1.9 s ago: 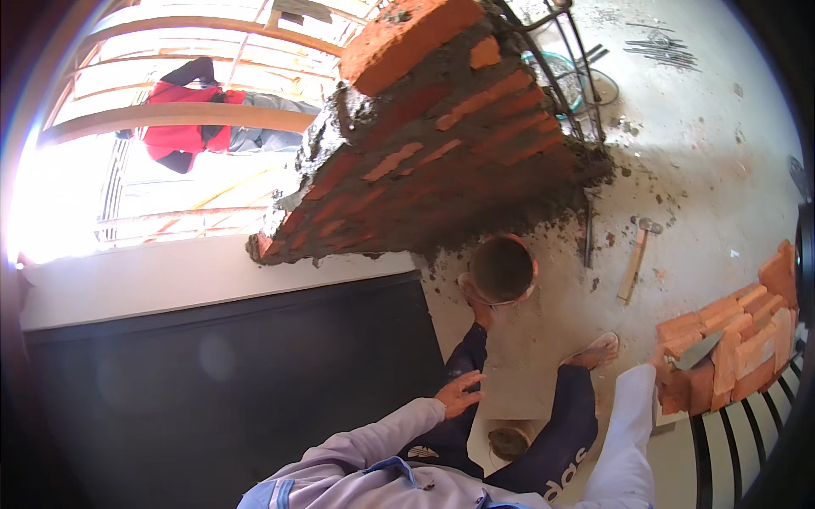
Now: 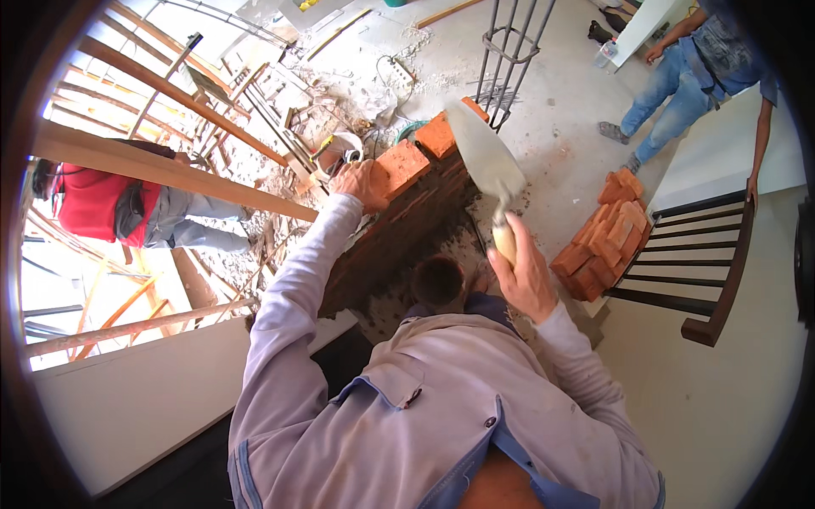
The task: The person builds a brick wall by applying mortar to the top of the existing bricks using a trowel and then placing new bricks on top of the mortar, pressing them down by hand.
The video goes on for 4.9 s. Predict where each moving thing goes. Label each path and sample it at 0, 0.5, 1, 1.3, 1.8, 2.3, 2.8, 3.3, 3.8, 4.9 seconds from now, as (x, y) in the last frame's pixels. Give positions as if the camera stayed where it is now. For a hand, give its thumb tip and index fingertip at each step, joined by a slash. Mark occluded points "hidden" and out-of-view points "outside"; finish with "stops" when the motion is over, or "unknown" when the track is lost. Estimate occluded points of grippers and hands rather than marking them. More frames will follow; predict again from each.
steel trowel with wooden handle: (494, 185) (396, 136) (400, 146) (387, 154) (374, 164) (386, 172) (467, 202) (416, 225) (396, 240) (422, 104)
orange clay brick: (396, 169) (404, 177) (408, 179) (411, 177) (416, 177) (411, 177) (406, 178) (410, 176) (417, 173) (436, 175)
left hand: (382, 203)/(370, 168) (387, 209)/(374, 169) (387, 213)/(358, 176) (389, 210)/(362, 178) (391, 212)/(363, 180) (387, 213)/(362, 183) (381, 212)/(355, 178) (367, 201)/(370, 177) (374, 202)/(375, 177) (421, 223)/(408, 183)
right hand: (497, 251)/(510, 218) (427, 199)/(427, 164) (434, 204)/(430, 168) (424, 210)/(420, 177) (413, 220)/(410, 185) (415, 223)/(418, 194) (437, 247)/(450, 231) (374, 257)/(389, 244) (415, 310)/(410, 287) (451, 103)/(458, 94)

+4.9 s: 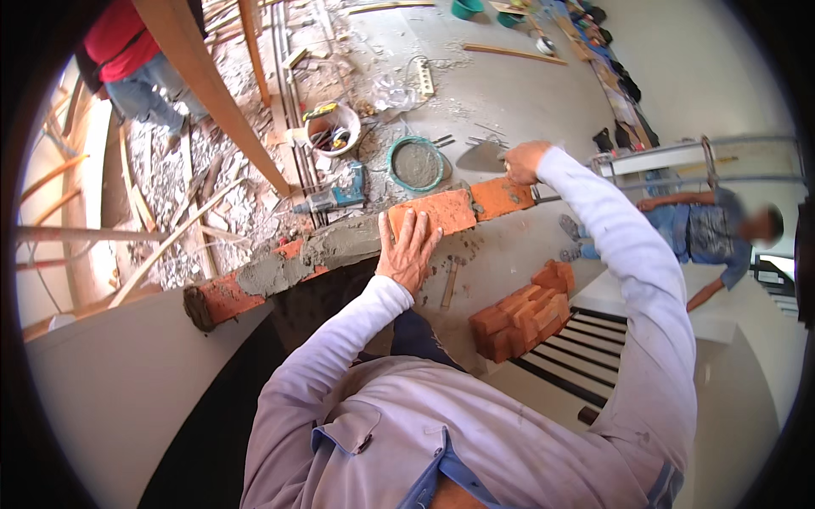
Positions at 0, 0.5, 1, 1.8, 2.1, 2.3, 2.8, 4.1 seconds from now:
steel trowel with wooden handle: (486, 158) (427, 174) (452, 161) (491, 212) (486, 235) (497, 232) (502, 182) (497, 302)
left hand: (427, 269)/(437, 227) (425, 271)/(437, 229) (413, 272)/(418, 228) (402, 253)/(419, 224) (392, 256)/(411, 223) (392, 256)/(411, 224) (389, 256)/(410, 227) (309, 269)/(302, 252)
right hand: (513, 176)/(520, 169) (454, 172)/(470, 162) (511, 171)/(493, 172) (492, 274)/(501, 257) (492, 266)/(488, 273) (499, 259)/(496, 266) (530, 216)/(529, 202) (513, 339)/(518, 333)

